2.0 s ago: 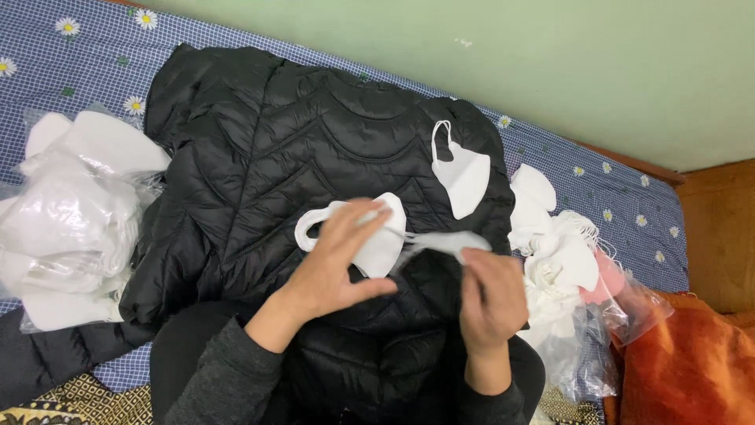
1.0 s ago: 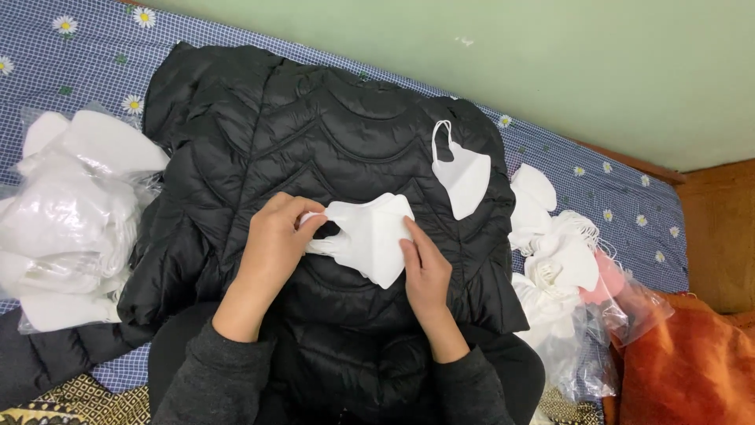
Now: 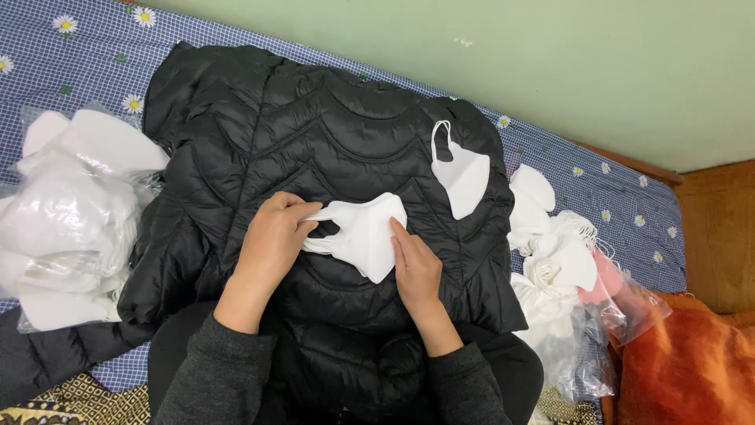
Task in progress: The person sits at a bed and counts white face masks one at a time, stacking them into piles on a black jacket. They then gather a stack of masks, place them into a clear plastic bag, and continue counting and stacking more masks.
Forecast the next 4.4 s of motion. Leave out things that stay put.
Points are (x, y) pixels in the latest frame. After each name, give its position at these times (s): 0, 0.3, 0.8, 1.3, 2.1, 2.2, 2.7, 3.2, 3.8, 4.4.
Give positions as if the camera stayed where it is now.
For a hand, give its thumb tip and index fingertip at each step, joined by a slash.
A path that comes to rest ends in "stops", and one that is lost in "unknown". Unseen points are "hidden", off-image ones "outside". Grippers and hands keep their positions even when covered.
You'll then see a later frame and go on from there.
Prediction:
white face mask: (461, 178) (461, 178) (461, 178) (459, 211) (389, 250) (390, 244) (375, 239) (370, 236) hidden hidden
stack of white face masks: (368, 238) (368, 238) (368, 238) (368, 238) (368, 238) (368, 238) (368, 238) (366, 239) (364, 238) (390, 241)
left hand: (312, 223)/(319, 207) (314, 224)/(319, 209) (330, 225)/(317, 190) (349, 230)/(346, 192) (335, 235)/(337, 229) (331, 230)/(327, 221) (313, 235)/(308, 219) (342, 232)/(320, 190) (366, 229)/(351, 203) (375, 254)/(383, 216)
right hand: (399, 241)/(394, 221) (399, 240)/(390, 221) (456, 221)/(476, 198) (482, 228)/(476, 224) (421, 251)/(440, 221) (421, 244)/(440, 216) (401, 235)/(415, 207) (400, 233)/(428, 202) (375, 250)/(417, 206) (406, 256)/(415, 221)

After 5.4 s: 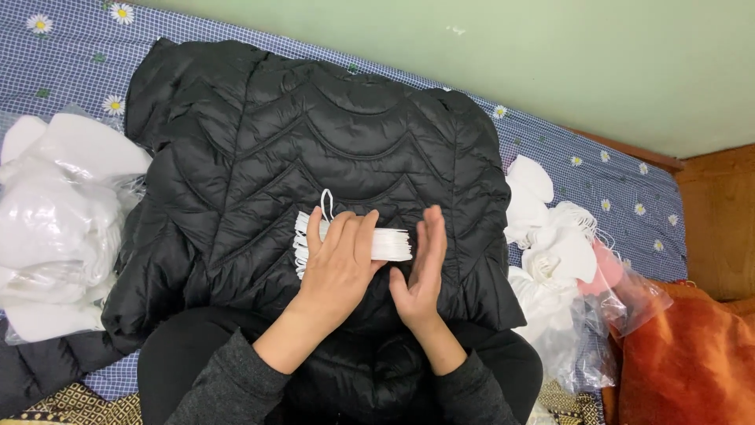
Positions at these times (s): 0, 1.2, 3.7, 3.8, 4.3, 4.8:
clear plastic bag: hidden hidden hidden (581, 359) (392, 213) (334, 107)
left hand: (385, 255)/(372, 213) (384, 252)/(377, 233) (324, 242)/(317, 221) (327, 230)/(329, 205) (341, 216)/(349, 198) (274, 174)/(277, 166)

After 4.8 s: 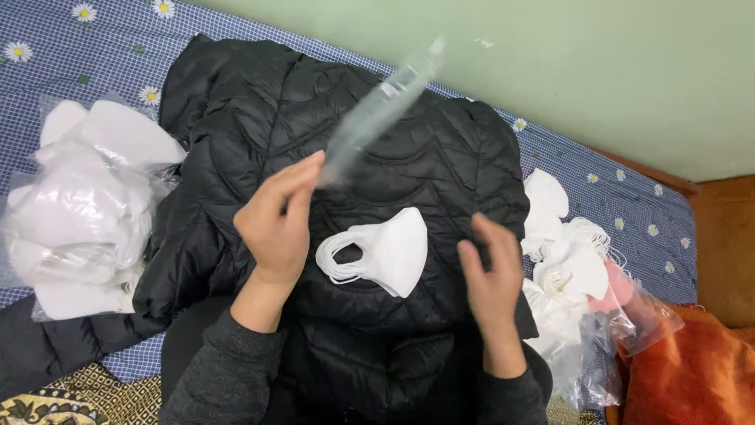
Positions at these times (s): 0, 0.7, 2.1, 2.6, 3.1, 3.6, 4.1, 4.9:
stack of white face masks: (389, 251) (389, 251) (380, 226) (378, 216) (385, 217) (383, 215) (386, 197) (387, 201)
clear plastic bag: (380, 112) (387, 142) (376, 140) (369, 127) (375, 133) (375, 142) (370, 142) (365, 149)
left hand: (317, 172)/(321, 164) (351, 179)/(370, 150) (369, 176)/(367, 178) (369, 171)/(367, 175) (364, 183)/(368, 188) (338, 190)/(334, 172) (341, 200)/(343, 193) (342, 210)/(343, 203)
right hand: (464, 242)/(478, 217) (417, 252)/(443, 230) (403, 217)/(418, 188) (396, 206)/(413, 184) (404, 209)/(433, 179) (405, 205)/(415, 187) (412, 189)/(441, 177) (387, 228)/(401, 196)

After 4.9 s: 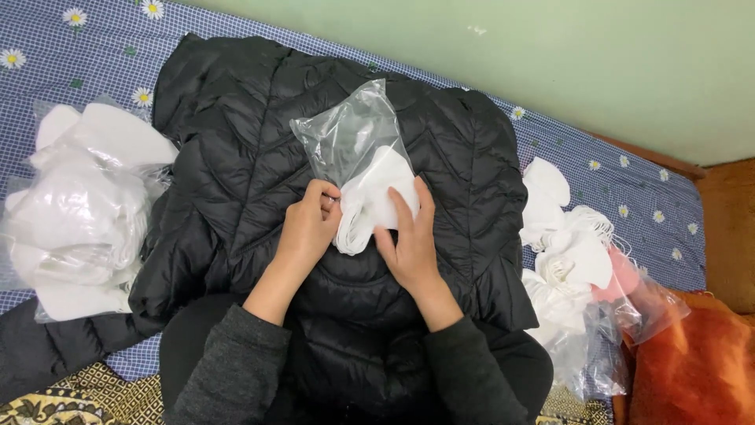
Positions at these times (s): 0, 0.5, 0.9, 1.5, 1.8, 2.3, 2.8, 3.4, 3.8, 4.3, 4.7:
stack of white face masks: (377, 196) (375, 189) (374, 179) (367, 163) (358, 153) (381, 169) (381, 181) (390, 190) (392, 188) (384, 177) (387, 157)
clear plastic bag: (355, 144) (353, 140) (350, 137) (339, 129) (323, 126) (354, 145) (359, 160) (377, 174) (380, 168) (376, 160) (373, 153)
left hand: (334, 206)/(335, 199) (336, 205)/(337, 195) (339, 202)/(339, 169) (326, 195)/(344, 158) (337, 199)/(352, 161) (353, 212)/(367, 171) (341, 207)/(359, 167) (344, 217)/(368, 180) (356, 214)/(363, 167) (343, 208)/(339, 164) (345, 208)/(345, 165)
right hand: (379, 223)/(392, 190) (369, 216)/(366, 186) (370, 203)/(357, 167) (353, 187)/(362, 172) (360, 174)/(362, 138) (367, 195)/(398, 165) (365, 216)/(407, 195) (390, 228)/(424, 197) (390, 225)/(395, 224) (366, 205)/(365, 185) (366, 182)/(373, 144)

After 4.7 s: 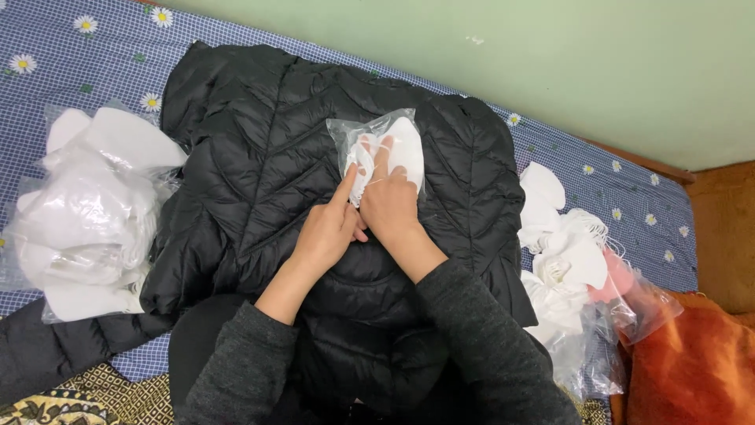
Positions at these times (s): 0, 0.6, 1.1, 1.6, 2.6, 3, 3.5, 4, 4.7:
stack of white face masks: (389, 159) (389, 159) (389, 159) (389, 156) (391, 162) (391, 162) (387, 165) (386, 168) (392, 175)
clear plastic bag: (377, 155) (382, 154) (384, 155) (384, 154) (390, 159) (390, 157) (388, 160) (386, 166) (392, 173)
left hand: (350, 208)/(349, 166) (355, 202)/(349, 159) (351, 199)/(344, 155) (358, 198)/(352, 154) (368, 207)/(376, 198) (378, 211)/(385, 187) (384, 190)/(354, 148) (359, 227)/(351, 199) (356, 186)/(378, 155)
right hand: (369, 184)/(376, 146) (371, 204)/(368, 192) (382, 221)/(394, 193) (374, 211)/(365, 186) (390, 210)/(431, 182) (395, 194)/(431, 167) (394, 194)/(426, 166) (401, 198)/(434, 170) (353, 255)/(354, 231)

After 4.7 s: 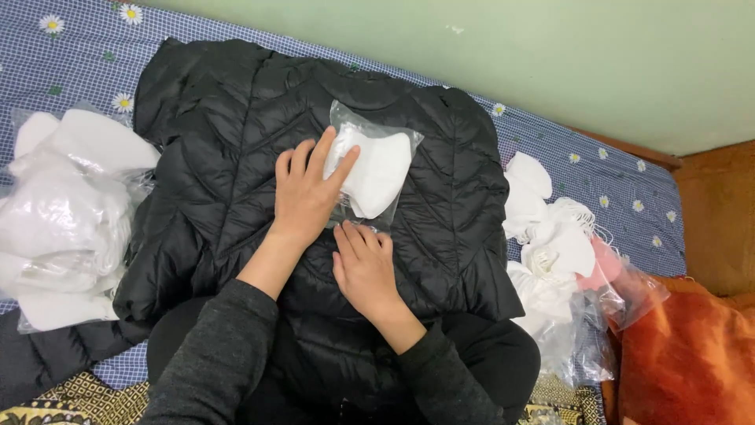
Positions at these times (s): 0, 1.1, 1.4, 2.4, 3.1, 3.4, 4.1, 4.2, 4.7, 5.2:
stack of white face masks: (372, 170) (377, 190) (375, 188) (366, 193) (362, 194) (362, 194) (365, 216) (366, 217) (42, 132) (103, 166)
clear plastic bag: (372, 168) (372, 194) (370, 192) (364, 190) (361, 192) (361, 191) (364, 214) (366, 216) (32, 133) (100, 167)
left hand: (336, 182)/(356, 149) (381, 221)/(390, 183) (378, 220)/(388, 184) (339, 233)/(339, 232) (329, 217)/(320, 220) (330, 219)/(320, 221) (344, 237)/(341, 214) (345, 242)/(345, 215) (81, 219)/(47, 157) (110, 190)/(127, 171)
right hand: (335, 251)/(335, 227) (368, 287)/(360, 265) (385, 288)/(372, 270) (401, 227)/(397, 227) (391, 215)/(400, 209) (391, 217)/(393, 219) (404, 231)/(410, 230) (406, 233)/(413, 232) (411, 220)/(406, 224) (405, 226)/(400, 229)

